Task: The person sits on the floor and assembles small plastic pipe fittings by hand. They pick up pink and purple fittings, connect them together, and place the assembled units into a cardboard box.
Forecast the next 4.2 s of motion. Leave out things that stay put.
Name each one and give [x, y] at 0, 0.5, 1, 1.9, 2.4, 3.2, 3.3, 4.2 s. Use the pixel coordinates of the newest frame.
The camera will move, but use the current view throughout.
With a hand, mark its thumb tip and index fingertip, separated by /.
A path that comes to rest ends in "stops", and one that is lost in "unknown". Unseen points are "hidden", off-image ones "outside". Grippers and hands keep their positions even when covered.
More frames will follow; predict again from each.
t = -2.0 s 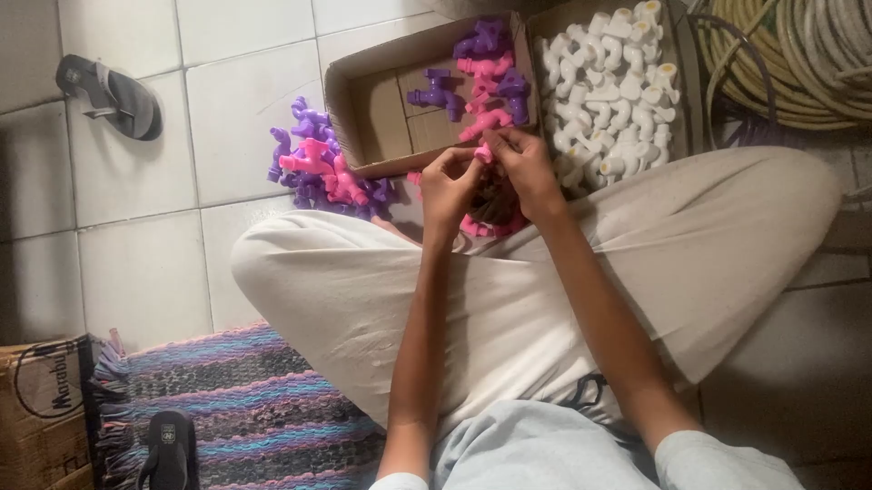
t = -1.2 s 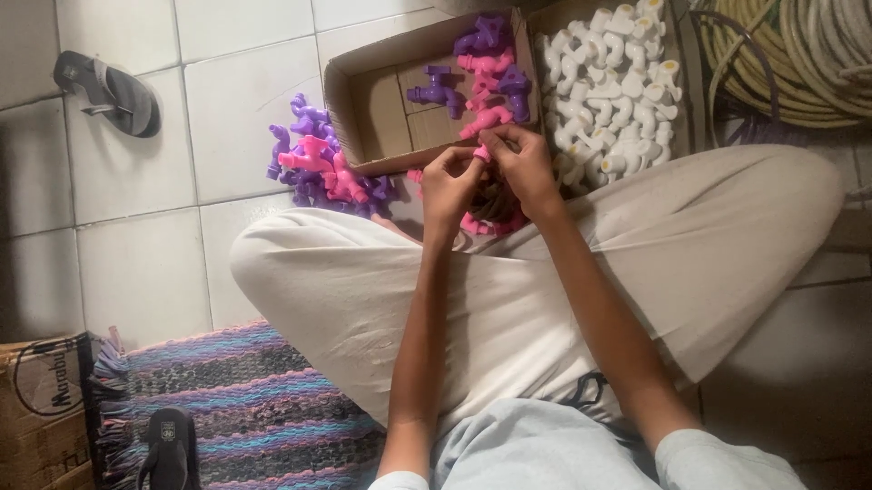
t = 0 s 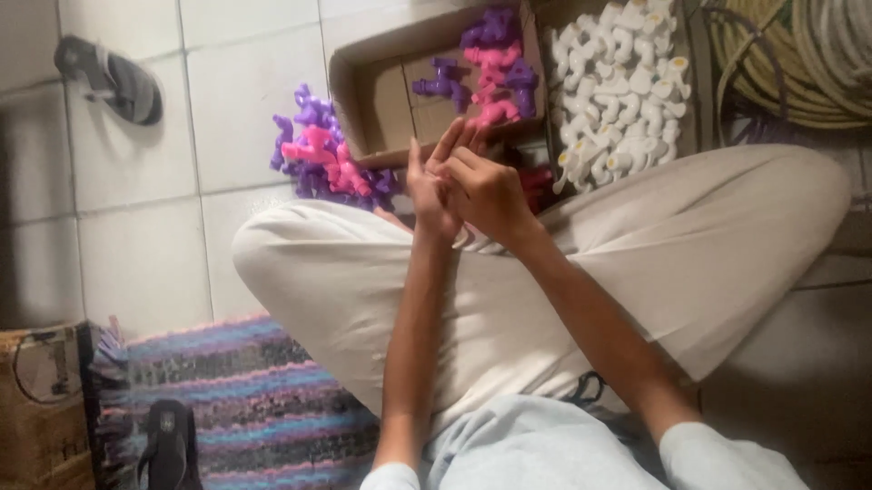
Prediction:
small pink nozzle cap: [475, 141] [473, 140] [459, 144] [451, 154] [454, 158] [459, 164] [460, 165] [460, 151]
left hand: [414, 140]/[461, 122] [411, 137]/[440, 114] [411, 137]/[447, 108] [423, 143]/[441, 117] [442, 139]/[443, 129] [490, 145]/[489, 129] [489, 141]/[489, 123] [490, 141]/[492, 116]
right hand: [450, 164]/[445, 160] [484, 127]/[472, 133] [470, 148]/[461, 137] [451, 180]/[448, 157] [477, 153]/[467, 148] [484, 144]/[487, 139] [480, 145]/[480, 143] [495, 127]/[486, 122]

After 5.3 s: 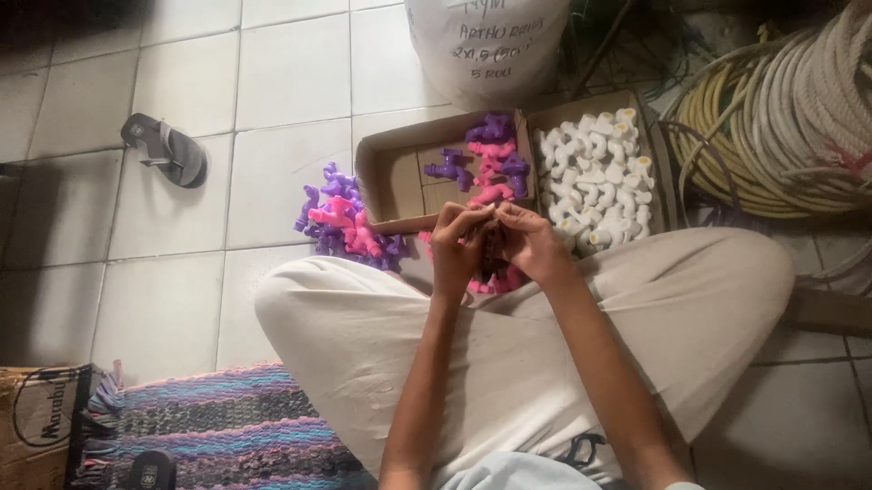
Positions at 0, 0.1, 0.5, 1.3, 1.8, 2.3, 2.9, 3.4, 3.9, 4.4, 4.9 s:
small pink nozzle cap: hidden hidden hidden [467, 234] [459, 232] [455, 229] [458, 231] [461, 233] [450, 233] [467, 238] hidden
small white ring washer: [492, 207] [492, 209] [493, 215] [496, 229] [488, 223] hidden hidden hidden hidden hidden hidden
left hand: [494, 220]/[492, 207] [495, 222]/[490, 210] [498, 228]/[492, 212] [498, 231]/[496, 228] [491, 227]/[487, 224] [488, 209]/[482, 207] [490, 217]/[494, 198] [487, 208]/[488, 200] [481, 210]/[479, 208] [491, 212]/[494, 215] [497, 228]/[492, 225]
right hand: [497, 212]/[500, 218] [496, 216]/[499, 222] [491, 212]/[495, 216] [491, 230]/[498, 234] [482, 223]/[489, 224] [483, 208]/[485, 207] [493, 205]/[481, 209] [486, 208]/[487, 211] [477, 218]/[476, 215] [495, 216]/[490, 219] [499, 221]/[496, 227]

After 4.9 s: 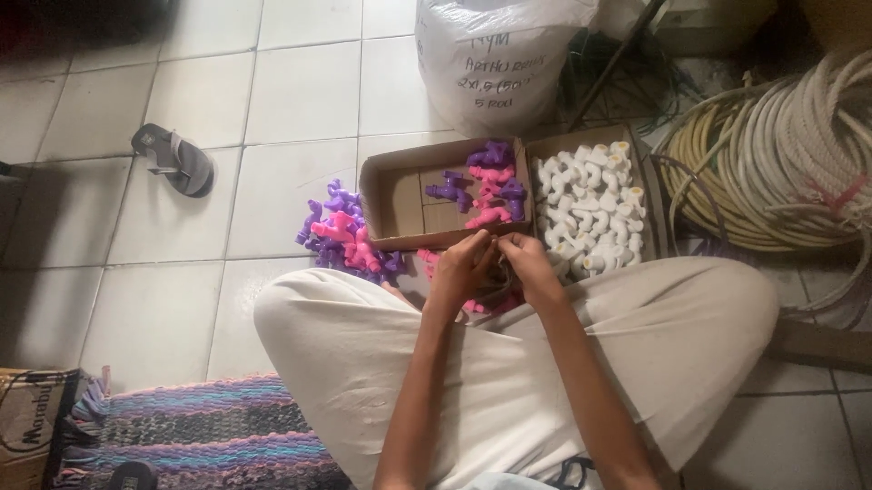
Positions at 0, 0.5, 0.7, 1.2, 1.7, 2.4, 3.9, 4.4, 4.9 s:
left hand: [496, 248]/[491, 244] [490, 256]/[503, 240] [486, 251]/[501, 239] [490, 246]/[494, 243] [481, 235]/[495, 232] [482, 216]/[491, 215] [444, 217]/[486, 205] [445, 217]/[490, 210] [454, 221]/[498, 220]
right hand: [498, 241]/[495, 247] [500, 247]/[495, 247] [501, 246]/[497, 249] [502, 237]/[492, 242] [497, 234]/[489, 236] [486, 228]/[485, 214] [476, 247]/[478, 244] [480, 256]/[482, 253] [482, 254]/[482, 249]

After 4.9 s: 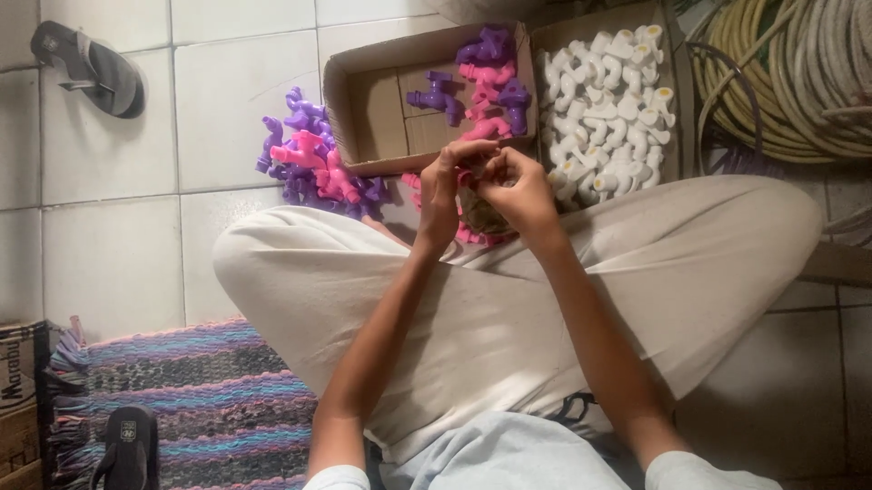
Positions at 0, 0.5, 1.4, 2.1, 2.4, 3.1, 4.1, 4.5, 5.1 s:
small pink nozzle cap: [463, 177] [439, 165] [362, 140] [398, 183] [442, 181] [484, 176] [480, 173] [469, 164] [438, 151]
pink plastic faucet body: hidden hidden hidden [434, 151] [500, 107] [513, 120] [496, 124] [497, 122] [480, 146]
crumpled brown bag: [482, 208] [479, 199] [582, 159] stops
left hand: [441, 147]/[497, 143] [424, 140]/[441, 112] [375, 154]/[351, 105] [422, 201]/[405, 144] [445, 196]/[446, 161] [479, 185]/[487, 157] [472, 174]/[481, 156] [473, 171]/[469, 141] [437, 150]/[440, 133]
right hand: [476, 183]/[476, 177] [486, 174]/[479, 163] [405, 220]/[386, 193] [419, 165]/[413, 144] [531, 86]/[518, 82] [503, 115]/[513, 91] [483, 123]/[492, 106] [496, 105]/[509, 97] [462, 155]/[479, 133]

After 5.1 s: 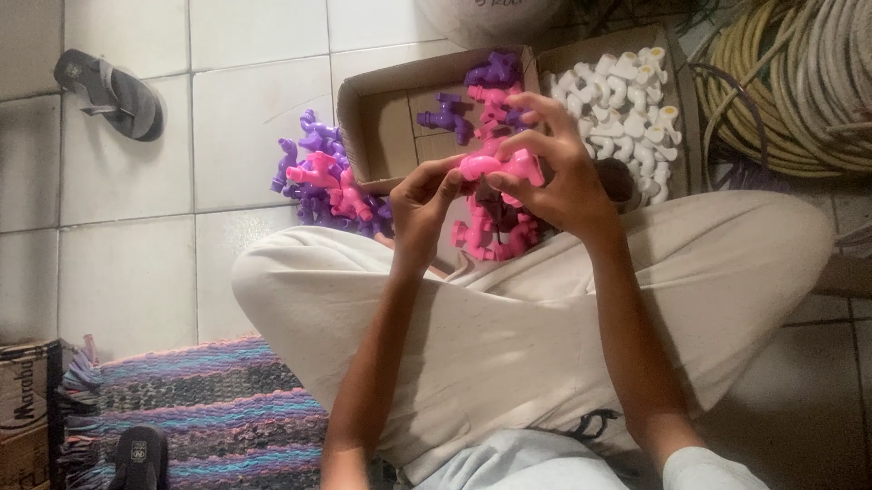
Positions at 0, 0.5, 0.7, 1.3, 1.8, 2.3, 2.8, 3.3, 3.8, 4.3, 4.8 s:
small pink nozzle cap: [459, 171] [464, 177] [469, 182] [463, 175] [462, 172] [461, 175] [459, 172] [463, 179] [441, 199] [471, 184] [482, 198]
pink plastic faucet body: [501, 167] [506, 172] [510, 177] [503, 174] [503, 165] [500, 171] [499, 177] [499, 172] [471, 205] [507, 177] [504, 180]
left hand: [459, 171]/[461, 155] [467, 179]/[481, 171] [465, 179]/[483, 187] [466, 180]/[475, 185] [482, 179]/[464, 147] [474, 181]/[468, 164] [475, 171]/[468, 148] [460, 158]/[464, 200] [433, 156]/[458, 192] [480, 194]/[483, 183] [487, 206]/[494, 195]
right hand: [484, 176]/[501, 155] [480, 185]/[491, 164] [486, 184]/[496, 171] [479, 182]/[494, 171] [483, 171]/[495, 156] [473, 178]/[483, 161] [480, 156]/[484, 160] [470, 165]/[477, 165] [449, 204]/[452, 202] [481, 176]/[488, 174] [480, 187]/[493, 178]

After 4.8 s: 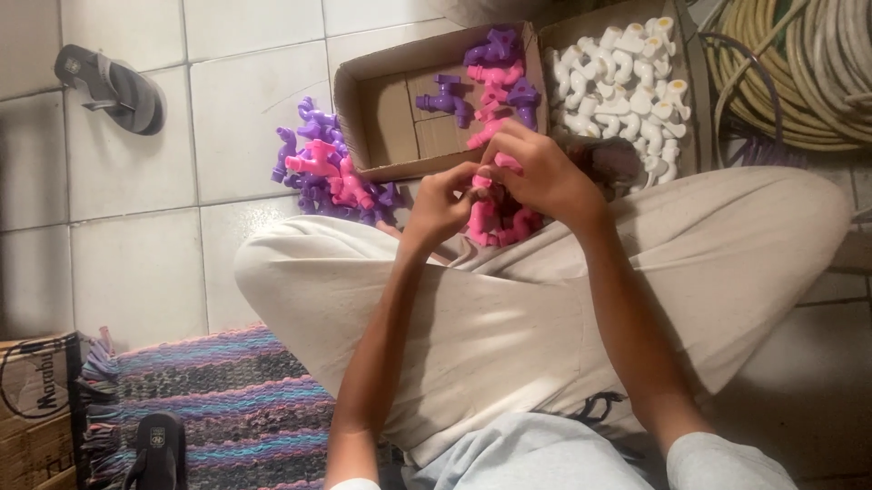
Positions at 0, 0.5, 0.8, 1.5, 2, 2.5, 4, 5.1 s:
small pink nozzle cap: [480, 182] [471, 165] [458, 124] [481, 151] [481, 151] [493, 159] hidden [465, 140]
pink plastic faucet body: [501, 163] [495, 153] [495, 141] [503, 172] [504, 172] [512, 178] [323, 160] [502, 155]
left hand: [486, 190]/[492, 178] [481, 173]/[476, 156] [453, 140]/[425, 101] [483, 161]/[480, 135] [479, 161]/[479, 137] [489, 165]/[493, 140] [338, 163]/[323, 158] [465, 149]/[453, 159]
right hand: [476, 171]/[490, 161] [471, 152]/[484, 150] [487, 125]/[488, 112] [494, 134]/[490, 146] [484, 136]/[481, 158] [494, 141]/[492, 159] [510, 142]/[503, 134] [486, 142]/[491, 136]

